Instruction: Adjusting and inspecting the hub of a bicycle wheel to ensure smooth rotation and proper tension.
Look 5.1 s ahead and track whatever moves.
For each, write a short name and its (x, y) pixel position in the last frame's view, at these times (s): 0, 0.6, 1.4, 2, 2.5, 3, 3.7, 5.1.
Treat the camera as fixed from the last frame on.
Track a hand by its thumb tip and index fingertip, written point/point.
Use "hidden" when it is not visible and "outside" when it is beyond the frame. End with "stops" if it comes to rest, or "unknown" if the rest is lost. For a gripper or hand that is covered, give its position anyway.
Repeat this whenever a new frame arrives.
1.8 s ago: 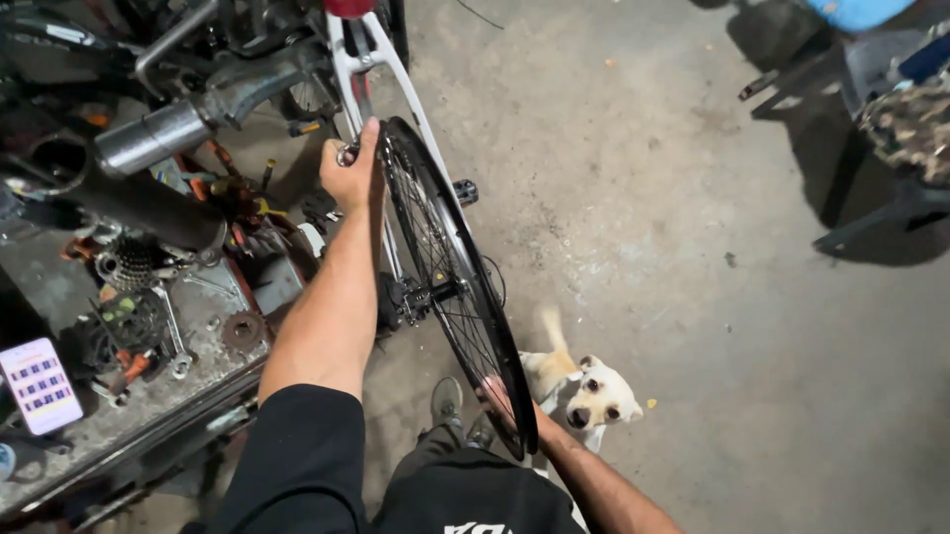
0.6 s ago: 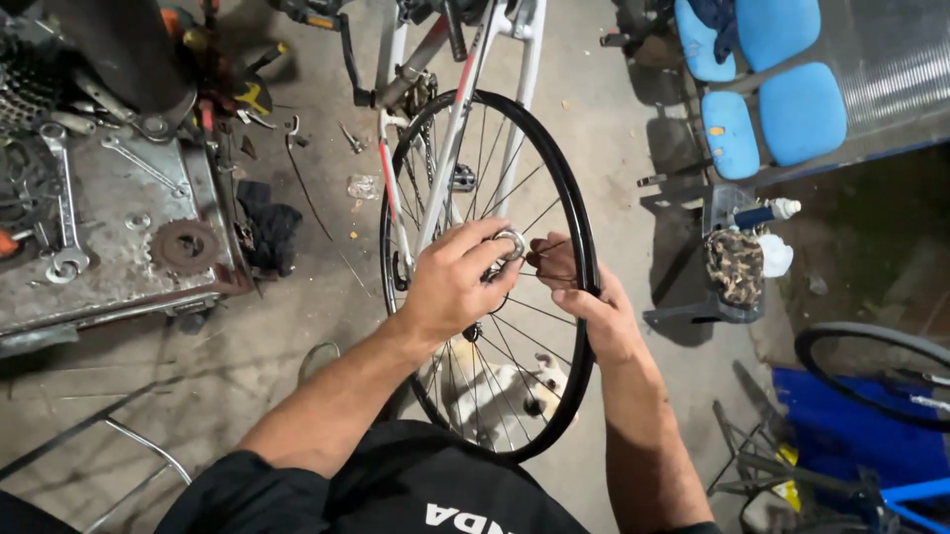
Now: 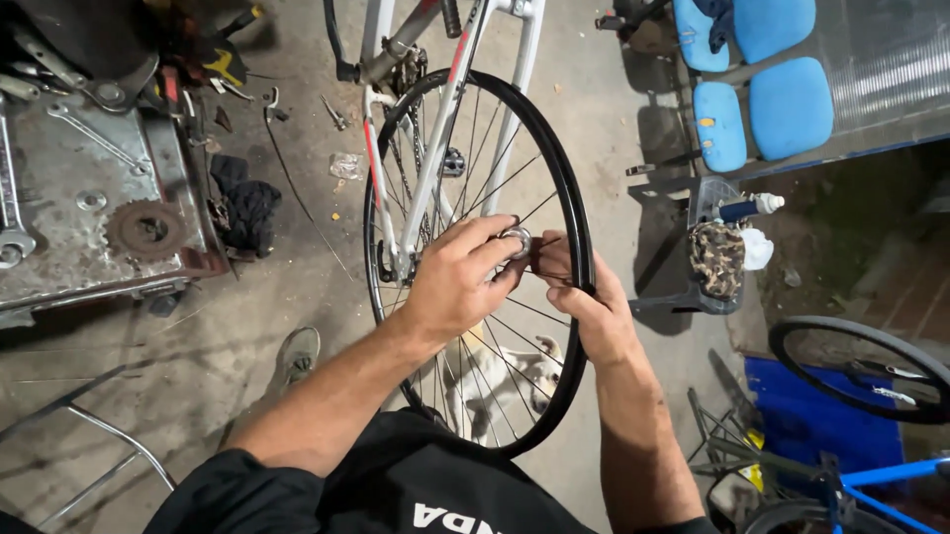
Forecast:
round metal spoke wrench: (514, 242) (527, 246) (540, 241) (548, 241) (552, 244) (555, 249) (547, 249) (559, 250)
left hand: (519, 258)/(520, 249) (539, 266)/(526, 251) (556, 261)/(537, 225) (552, 251)/(547, 240) (548, 241)/(557, 233) (559, 236)/(554, 267) (563, 226)/(558, 245) (562, 271)/(556, 256)
right hand: (543, 291)/(544, 234) (543, 297)/(545, 234) (555, 299)/(554, 264) (545, 293)/(575, 225) (555, 291)/(591, 243) (549, 300)/(587, 231) (553, 302)/(591, 251) (547, 322)/(587, 248)

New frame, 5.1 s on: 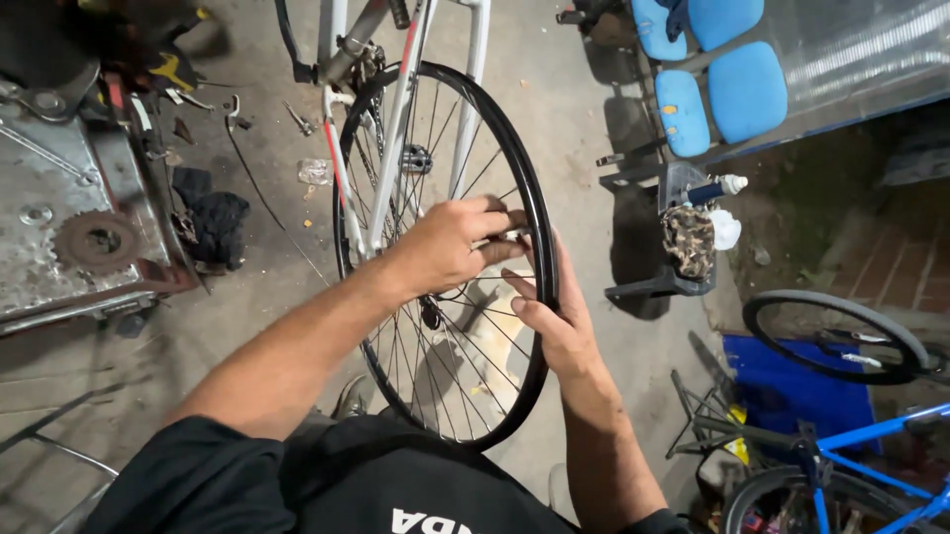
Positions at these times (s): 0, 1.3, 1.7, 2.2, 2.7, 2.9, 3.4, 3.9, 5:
round metal spoke wrench: (518, 233) (515, 243) (520, 246) (516, 269) (514, 282) (499, 293) (493, 234) (503, 218) (511, 217)
left hand: (522, 253)/(517, 239) (523, 233)/(505, 265) (529, 260)/(537, 237) (528, 296)/(519, 266) (525, 307)/(511, 277) (529, 307)/(507, 294) (499, 256)/(489, 242) (520, 236)/(496, 210) (520, 214)/(516, 234)
right hand: (512, 305)/(546, 230) (516, 313)/(553, 233) (513, 312)/(549, 235) (532, 269)/(543, 209) (522, 270)/(509, 192) (516, 284)/(511, 208) (506, 296)/(508, 211) (510, 293)/(516, 219) (509, 287)/(536, 215)

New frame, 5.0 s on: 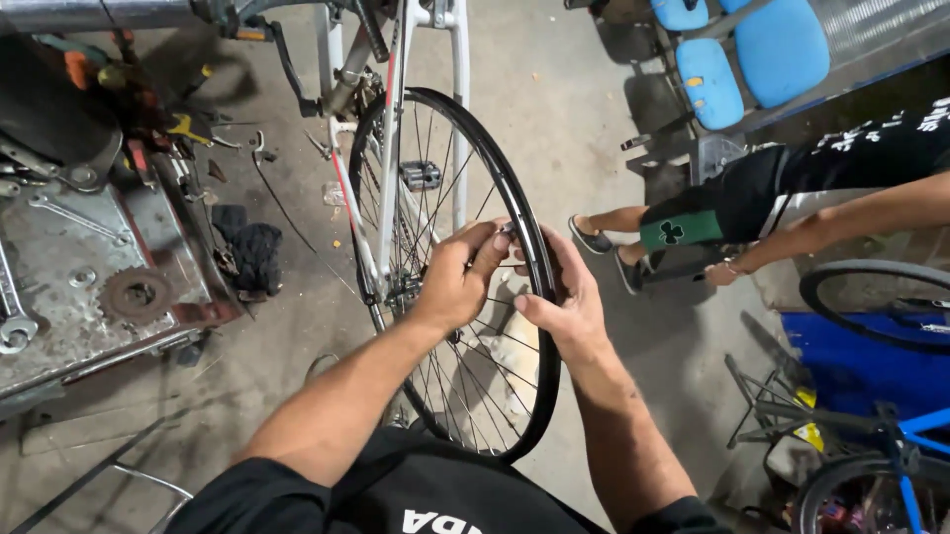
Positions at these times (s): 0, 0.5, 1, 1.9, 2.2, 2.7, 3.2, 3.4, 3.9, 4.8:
black spoked bicycle wheel: (453, 277) (455, 280) (477, 281) (485, 290) (484, 290) (487, 295) (494, 296) (505, 298) (529, 296) (394, 294)
round metal spoke wrench: (506, 233) (497, 231) (498, 238) (469, 179) (469, 183) (480, 195) (483, 216) (473, 215) (425, 107) (431, 98)
left hand: (513, 230)/(514, 249) (492, 215)/(497, 221) (501, 241)/(509, 228) (492, 195)/(468, 173) (495, 197)/(471, 181) (477, 211)/(475, 183) (497, 192)/(494, 209) (485, 198)/(479, 201) (444, 130)/(416, 112) (440, 108)/(433, 102)
right hand: (511, 304)/(535, 226) (509, 311)/(526, 234) (510, 326)/(519, 233) (513, 339)/(519, 246) (514, 338)/(523, 248) (520, 370)/(529, 270) (521, 383)/(531, 286) (528, 384)/(537, 289) (567, 400)/(525, 333) (434, 462)/(447, 422)

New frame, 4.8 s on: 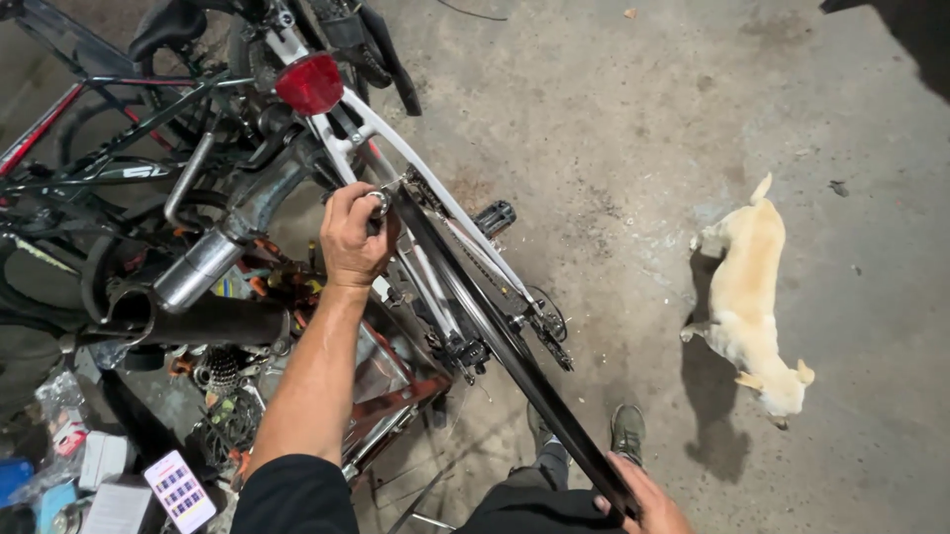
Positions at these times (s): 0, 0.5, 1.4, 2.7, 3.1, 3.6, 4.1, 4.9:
right hand: (600, 502)/(608, 453) (598, 496)/(605, 459) (620, 518)/(616, 456) (609, 500)/(608, 458) (606, 500)/(607, 457) (609, 489)/(603, 456) (608, 493)/(605, 458) (630, 505)/(608, 482)

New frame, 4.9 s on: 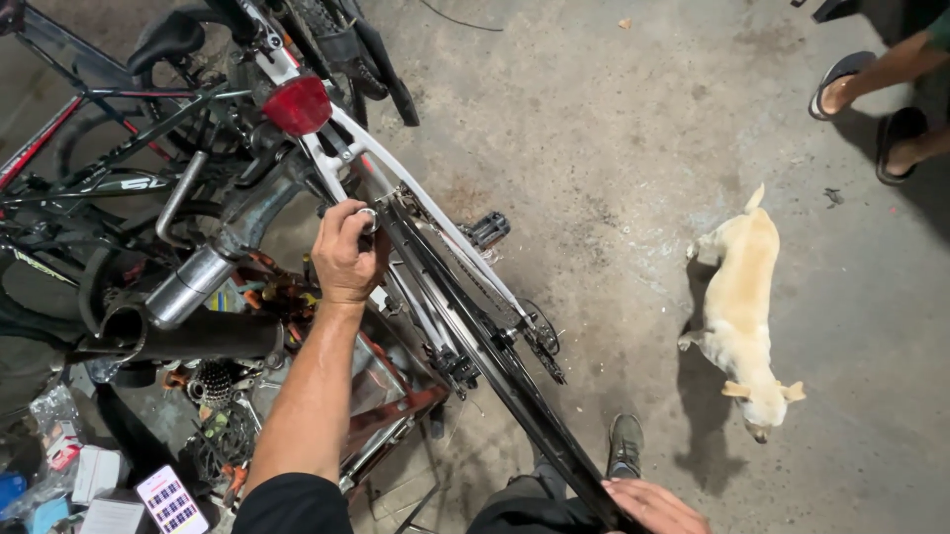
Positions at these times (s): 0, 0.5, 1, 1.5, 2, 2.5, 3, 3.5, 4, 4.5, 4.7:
black spoked bicycle wheel: (494, 356) (495, 355) (493, 356) (495, 357) (491, 355) (488, 353) (492, 357) (504, 348) (457, 362) (437, 356) (434, 354)
round metal spoke wrench: (367, 220) (367, 220) (368, 220) (368, 220) (368, 220) (366, 222) (368, 220) (358, 237) (394, 280) (426, 319) (430, 322)
left hand: (380, 223)/(371, 220) (380, 224)/(373, 219) (381, 222)/(371, 221) (382, 222)/(371, 220) (382, 222)/(369, 221) (381, 222)/(370, 222) (378, 221)/(370, 220) (381, 244)/(364, 236) (408, 285)/(400, 281) (447, 323)/(418, 314) (451, 326)/(420, 317)
right hand: (622, 525)/(601, 500) (594, 464)/(584, 470) (613, 524)/(579, 454) (576, 527)/(565, 446) (550, 509)/(549, 418) (544, 492)/(541, 412) (582, 523)/(569, 487) (629, 517)/(619, 432) (402, 264)/(419, 215) (481, 349)/(465, 289) (485, 352)/(470, 299)

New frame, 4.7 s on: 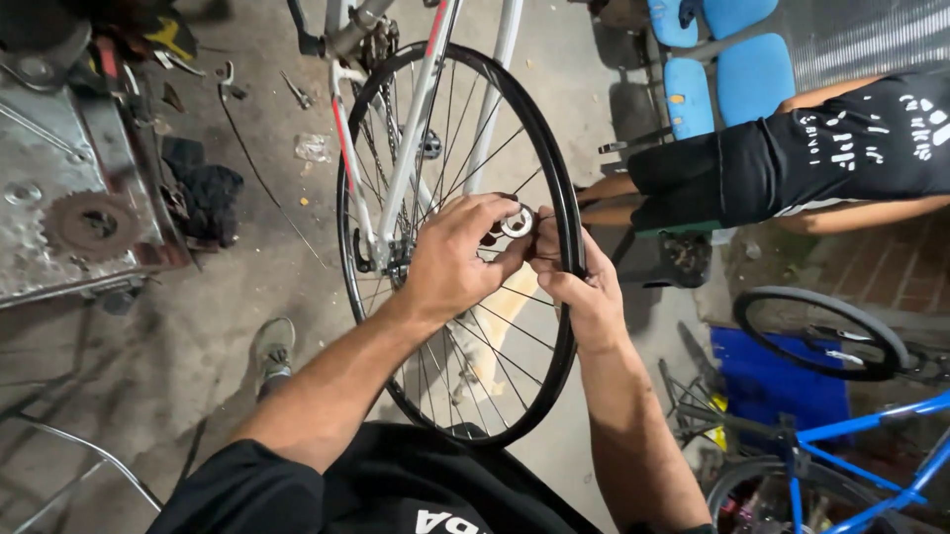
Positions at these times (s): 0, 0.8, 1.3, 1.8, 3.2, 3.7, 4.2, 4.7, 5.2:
round metal spoke wrench: (515, 221) (545, 226) (543, 236) (545, 242) (540, 210) (539, 224) (546, 218) (541, 222) (520, 179)
left hand: (529, 237)/(519, 212) (544, 251)/(545, 239) (552, 220)/(559, 226) (542, 233)/(554, 224) (544, 228)/(535, 223) (550, 230)/(547, 233) (552, 232)/(554, 210) (540, 214)/(533, 235) (540, 195)/(519, 168)
right hand: (540, 277)/(545, 223) (543, 290)/(561, 212) (545, 289)/(573, 224) (543, 288)/(587, 233) (539, 282)/(562, 183) (543, 275)/(575, 205) (537, 288)/(554, 209) (543, 288)/(575, 216) (541, 334)/(552, 251)

